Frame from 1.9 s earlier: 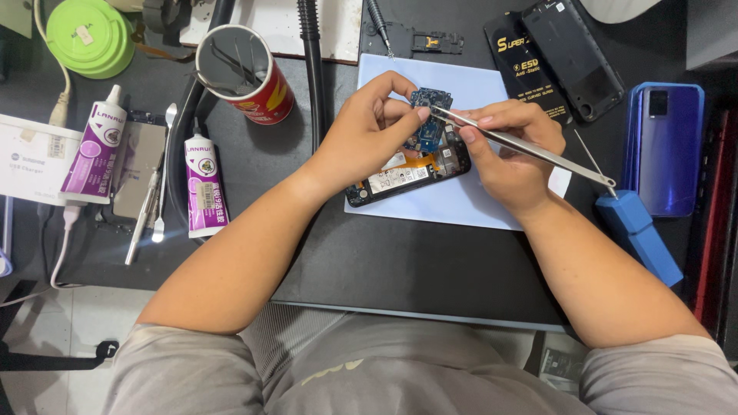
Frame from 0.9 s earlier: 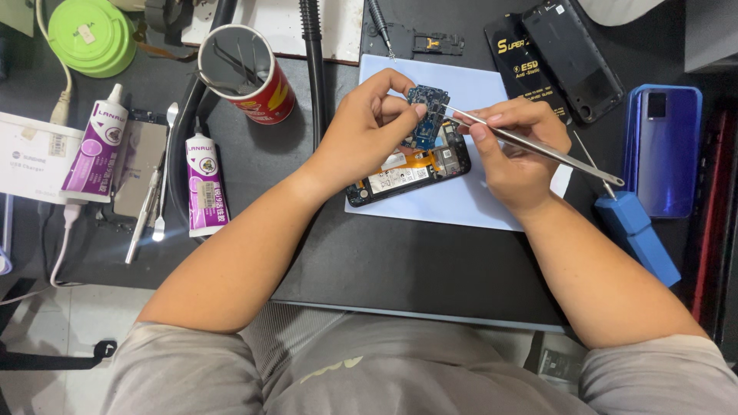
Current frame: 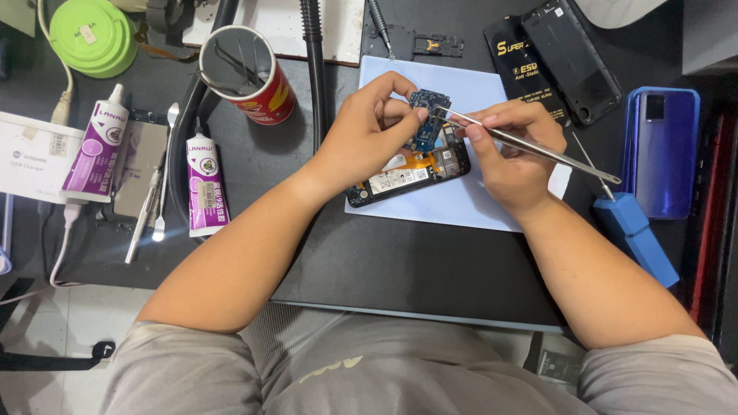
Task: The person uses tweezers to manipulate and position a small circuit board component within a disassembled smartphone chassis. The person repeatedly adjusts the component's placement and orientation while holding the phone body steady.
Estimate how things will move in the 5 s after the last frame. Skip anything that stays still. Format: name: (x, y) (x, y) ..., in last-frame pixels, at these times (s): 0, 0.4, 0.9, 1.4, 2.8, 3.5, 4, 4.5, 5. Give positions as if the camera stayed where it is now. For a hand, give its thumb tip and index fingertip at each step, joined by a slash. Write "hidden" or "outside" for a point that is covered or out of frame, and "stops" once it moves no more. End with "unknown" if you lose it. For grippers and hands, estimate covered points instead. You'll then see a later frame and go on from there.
long metal tweezers: (528, 145) (534, 142) (538, 145) (541, 144) (536, 145) (540, 136) (545, 124) (524, 135) (531, 129)
right hand: (470, 128)/(487, 122) (477, 125)/(494, 118) (482, 124)/(499, 119) (485, 123)/(503, 118) (480, 124)/(497, 119) (490, 116)/(498, 106) (493, 104)/(495, 92) (477, 111)/(482, 96) (479, 105)/(494, 82)

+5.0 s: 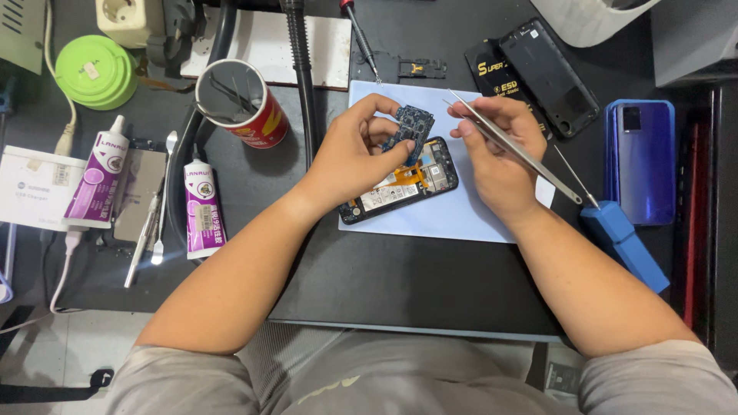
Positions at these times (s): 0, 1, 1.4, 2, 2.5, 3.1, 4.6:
long metal tweezers: (514, 148) (526, 130) (519, 136) stops
left hand: (411, 145)/(402, 121) (406, 145)/(412, 125) (408, 149)/(414, 129) stops
right hand: (464, 126)/(477, 104) (458, 133)/(464, 123) (451, 140)/(457, 131) stops

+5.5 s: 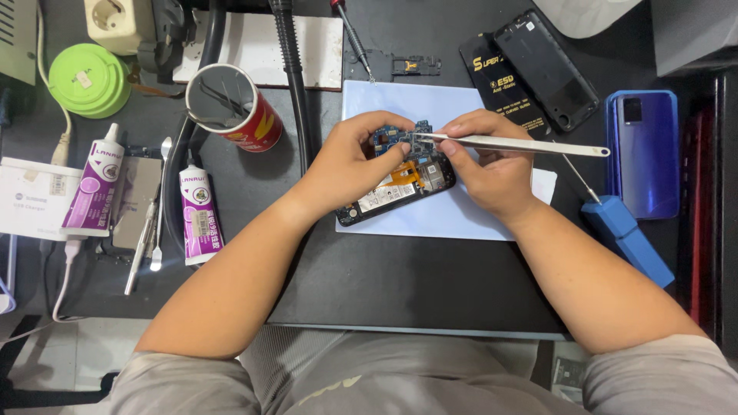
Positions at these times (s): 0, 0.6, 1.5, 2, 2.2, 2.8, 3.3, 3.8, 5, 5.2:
long metal tweezers: (512, 144) (504, 147) (505, 148) (507, 142) (517, 136) (518, 129) stops
left hand: (408, 150)/(412, 130) (404, 156)/(408, 139) (404, 146)/(410, 131) (402, 145)/(408, 130) (402, 143)/(407, 122) (408, 164)/(405, 119) (414, 168)/(409, 123) stops
right hand: (445, 145)/(452, 133) (441, 150)/(446, 142) (440, 147)/(444, 140) (444, 143)/(447, 131) (452, 133)/(454, 120) (459, 123)/(460, 110) stops

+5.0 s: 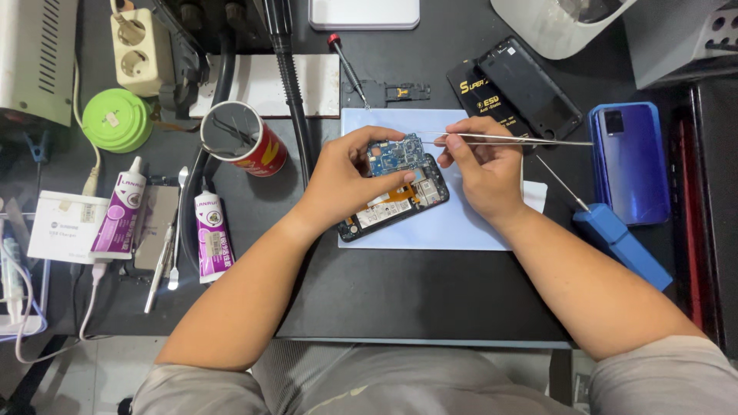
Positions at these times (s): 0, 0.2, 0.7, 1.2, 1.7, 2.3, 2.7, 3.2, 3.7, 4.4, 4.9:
right hand: (451, 141)/(452, 133) (451, 141)/(451, 133) (451, 139)/(452, 131) (450, 140)/(450, 133) (450, 141)/(450, 134) (452, 140)/(453, 132) (453, 140)/(453, 132) (454, 139)/(454, 134) (445, 149)/(447, 141) (446, 148)/(446, 142) (443, 147)/(445, 150)

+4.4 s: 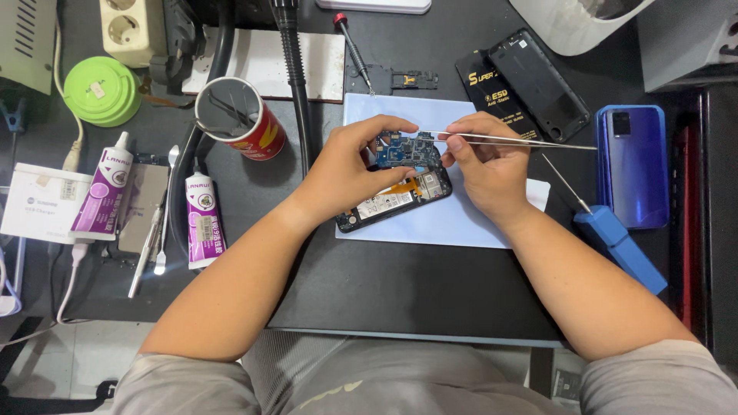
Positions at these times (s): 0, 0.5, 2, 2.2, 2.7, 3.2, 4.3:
right hand: (451, 140)/(451, 134) (448, 139)/(450, 142) (448, 140)/(450, 142) (447, 142)/(450, 144) (448, 142)/(452, 144) (452, 137)/(452, 139) (461, 135)/(461, 123)

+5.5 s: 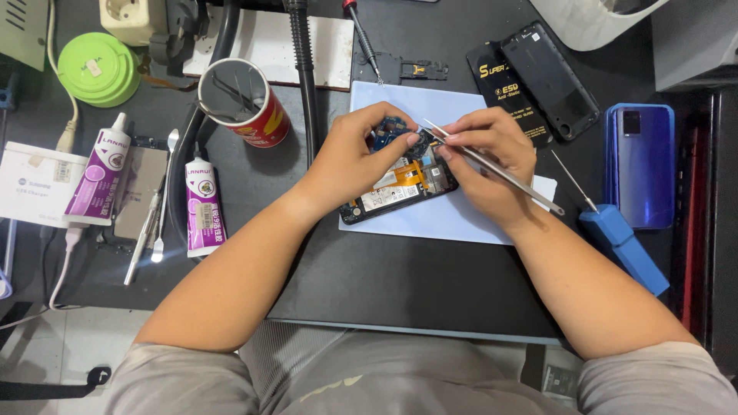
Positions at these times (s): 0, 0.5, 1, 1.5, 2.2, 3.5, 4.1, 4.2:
small blue circuit board: (402, 137) (401, 136) (403, 137) (405, 139) (397, 130) (401, 133) (399, 132) (383, 119)
long metal tweezers: (494, 167) (490, 169) (496, 163) (500, 164) (519, 166) (515, 163) (500, 172) (506, 170)
left hand: (414, 141)/(412, 128) (412, 133)/(409, 128) (412, 135)/(408, 129) (414, 135)/(411, 131) (406, 126)/(400, 121) (414, 134)/(406, 126) (409, 130)/(398, 123) (399, 118)/(386, 113)
right hand: (445, 150)/(451, 141) (448, 151)/(446, 143) (453, 146)/(448, 141) (462, 144)/(455, 140) (477, 144)/(470, 139) (486, 135)/(486, 125) (455, 149)/(463, 142) (457, 149)/(462, 144)

